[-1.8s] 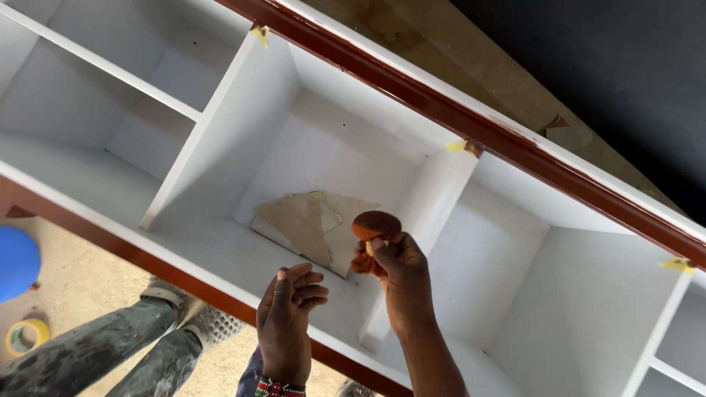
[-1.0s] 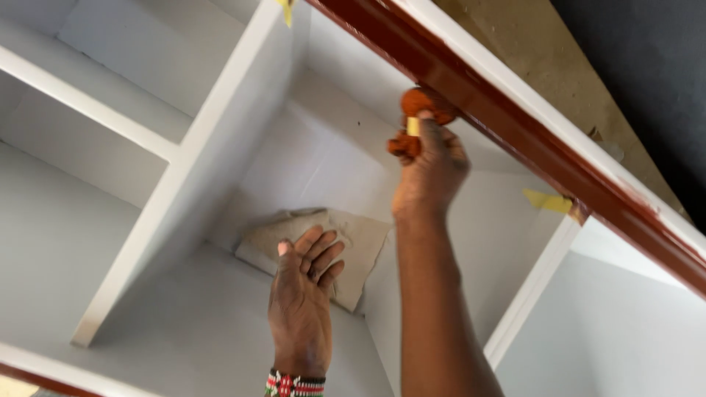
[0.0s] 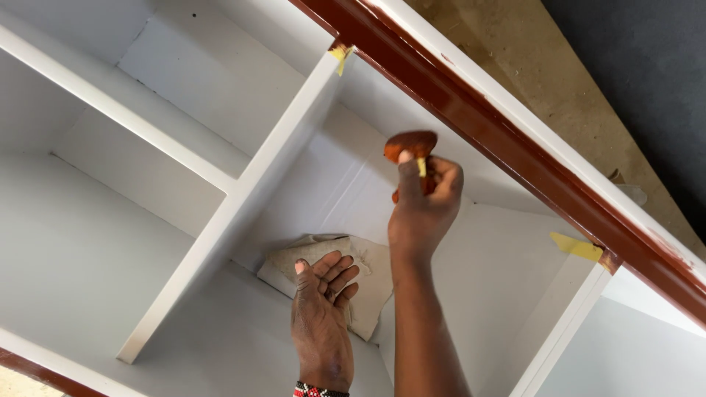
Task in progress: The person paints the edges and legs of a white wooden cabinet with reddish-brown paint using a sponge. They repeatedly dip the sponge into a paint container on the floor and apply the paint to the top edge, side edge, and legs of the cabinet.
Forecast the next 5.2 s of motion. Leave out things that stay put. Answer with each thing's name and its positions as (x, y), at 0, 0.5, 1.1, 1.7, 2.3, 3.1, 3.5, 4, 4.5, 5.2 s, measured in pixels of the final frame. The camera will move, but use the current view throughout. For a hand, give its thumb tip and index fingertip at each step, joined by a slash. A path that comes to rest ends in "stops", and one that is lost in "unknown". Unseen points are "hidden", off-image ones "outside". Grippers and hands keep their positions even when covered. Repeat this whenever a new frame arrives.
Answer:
paint-stained orange sponge pad bound with yellow tape: (411, 158) (385, 135) (363, 82) (498, 184) (540, 186) (407, 144) (393, 155) (376, 112) (362, 82) (365, 109)
left hand: (295, 266)/(339, 255) (277, 263)/(326, 248) (268, 267)/(318, 251) (286, 280)/(338, 265) (329, 275)/(388, 243) (286, 275)/(344, 239) (281, 277)/(337, 248) (275, 277)/(330, 249) (273, 241)/(316, 215) (280, 231)/(321, 214)
right hand: (408, 156)/(419, 169) (377, 144)/(386, 151) (369, 94)/(351, 90) (483, 185)/(495, 182) (535, 191)/(548, 213) (402, 141)/(419, 132) (388, 154)/(417, 176) (359, 101)/(374, 122) (343, 76)/(342, 89) (356, 103)/(360, 124)

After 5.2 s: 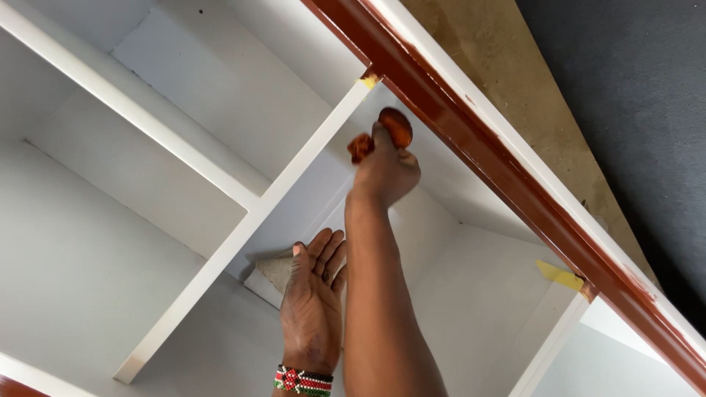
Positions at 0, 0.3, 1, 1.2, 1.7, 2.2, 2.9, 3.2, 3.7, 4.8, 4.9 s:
paint-stained orange sponge pad bound with yellow tape: (385, 133) (379, 174) outside outside outside outside outside outside outside outside outside
left hand: (294, 248)/(331, 231) (300, 258)/(337, 243) outside/(413, 375) outside outside outside outside outside outside outside outside
right hand: (376, 126)/(378, 147) (369, 171)/(377, 183) outside outside outside outside outside outside outside outside outside

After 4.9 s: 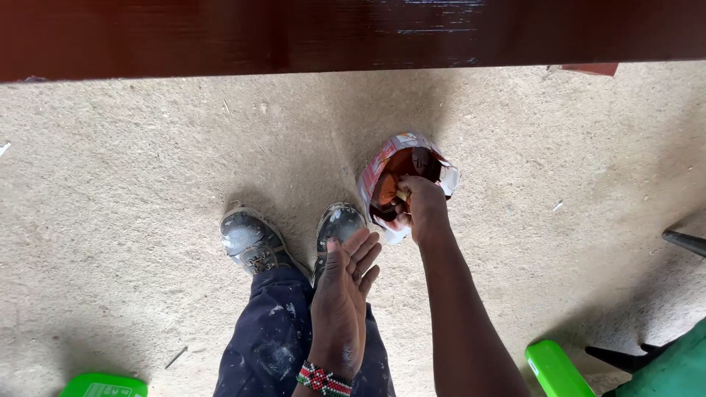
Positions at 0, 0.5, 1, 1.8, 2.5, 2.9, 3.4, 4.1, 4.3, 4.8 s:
paint-stained orange sponge pad bound with yellow tape: (390, 192) (399, 171) (404, 186) (391, 198) (389, 191) (366, 184) (395, 172) (562, 210) (618, 155) (649, 79)
cut-open plastic container of reddish-brown paint: (408, 184) (408, 184) (408, 184) (408, 184) (408, 184) (408, 184) (460, 165) (477, 166) stops
left hand: (327, 245)/(369, 229) (330, 247)/(372, 231) (323, 248)/(366, 232) (317, 251)/(360, 235) (307, 259)/(351, 242) (286, 256)/(323, 243) (310, 254)/(351, 231) (377, 206)/(416, 195) (446, 199)/(474, 188) (576, 169)/(582, 163)
right hand: (402, 185)/(401, 188) (402, 180)/(405, 176) (422, 190)/(413, 175) (402, 194)/(398, 185) (402, 193)/(399, 176) (371, 186)/(373, 170) (401, 179)/(410, 161) (582, 216)/(566, 190) (638, 151)/(619, 139) (658, 76)/(653, 62)

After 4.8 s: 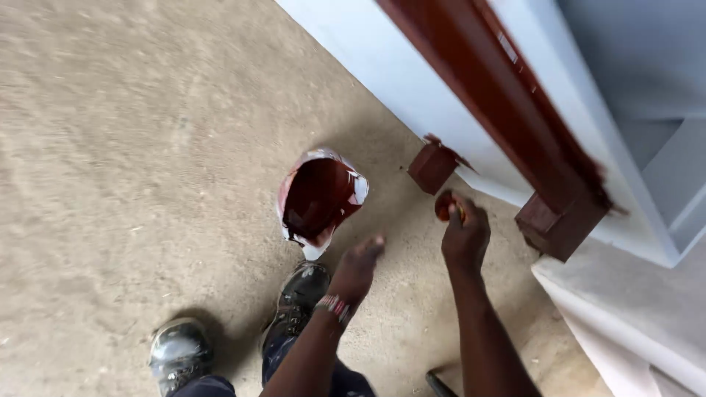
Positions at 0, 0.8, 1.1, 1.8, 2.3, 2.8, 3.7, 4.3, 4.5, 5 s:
paint-stained orange sponge pad bound with yellow tape: (449, 206) (445, 167) (443, 183) (451, 173) hidden hidden hidden hidden (438, 153) (444, 162)
left hand: (381, 244)/(388, 247) (386, 183)/(383, 176) (390, 168)/(387, 168) (381, 168)/(380, 176) (386, 181)/(389, 185) (398, 191)/(399, 188) (401, 246)/(397, 253) (407, 237)/(403, 244) (404, 229)/(401, 239) (391, 211)/(394, 222)
right hand: (454, 207)/(455, 196) (451, 167)/(452, 158) (443, 192)/(436, 180) (458, 181)/(457, 170) (413, 134)/(418, 132) (412, 137)/(415, 131) (390, 153)/(388, 147) (416, 139)/(420, 131) (449, 163)/(454, 154) (440, 169)/(450, 161)

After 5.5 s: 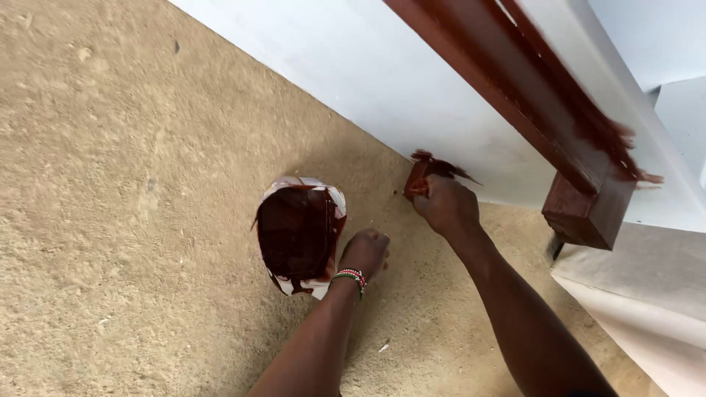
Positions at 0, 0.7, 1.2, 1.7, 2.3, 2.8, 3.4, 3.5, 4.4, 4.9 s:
paint-stained orange sponge pad bound with yellow tape: (419, 185) (443, 235) (464, 280) (502, 257) (449, 211) (509, 181) (526, 198) (512, 230) (476, 252) (500, 226)
left hand: (384, 237)/(390, 251) (404, 272)/(402, 282) (387, 285)/(392, 282) (453, 264)/(448, 254) (457, 226)/(435, 220) (513, 177)/(516, 176) (538, 203)/(510, 189) (536, 219)/(503, 209) (478, 278)/(463, 240) (431, 268)/(438, 264)
right hand: (415, 196)/(425, 198) (369, 208)/(379, 205) (466, 288)/(460, 260) (516, 269)/(509, 258) (469, 246)/(466, 242) (508, 288)/(513, 274) (499, 317)/(507, 295) (502, 317)/(511, 295) (487, 305)/(463, 279) (497, 238)/(538, 224)

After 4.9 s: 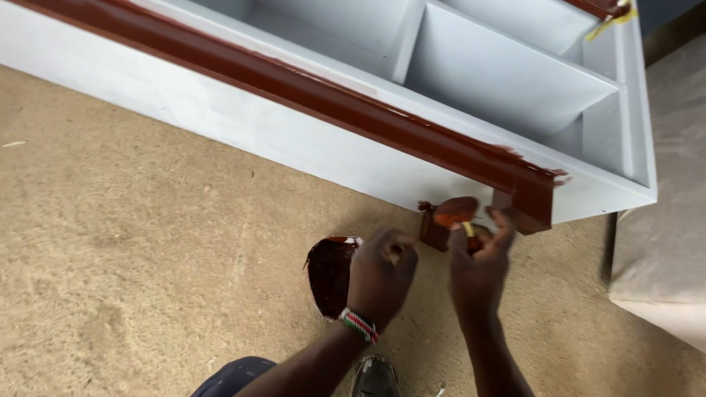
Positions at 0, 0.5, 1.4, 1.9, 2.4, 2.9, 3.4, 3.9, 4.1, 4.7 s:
paint-stained orange sponge pad bound with yellow tape: (460, 218) (446, 173) (503, 180) (236, 110) (413, 206) (291, 150) (28, 54) outside (81, 170) (353, 304)
left hand: (408, 247)/(414, 245) (301, 193)/(304, 185) (336, 173)/(363, 185) (188, 209)/(246, 185) (227, 311)/(292, 291) outside/(92, 147) outside outside outside (243, 296)/(282, 299)
right hand: (458, 225)/(489, 212) (438, 170)/(452, 171) (501, 178)/(503, 168) (239, 112)/(227, 108) (415, 207)/(410, 205) (289, 154)/(288, 149) (22, 52)/(30, 52) outside (78, 159)/(99, 164) (350, 295)/(357, 298)

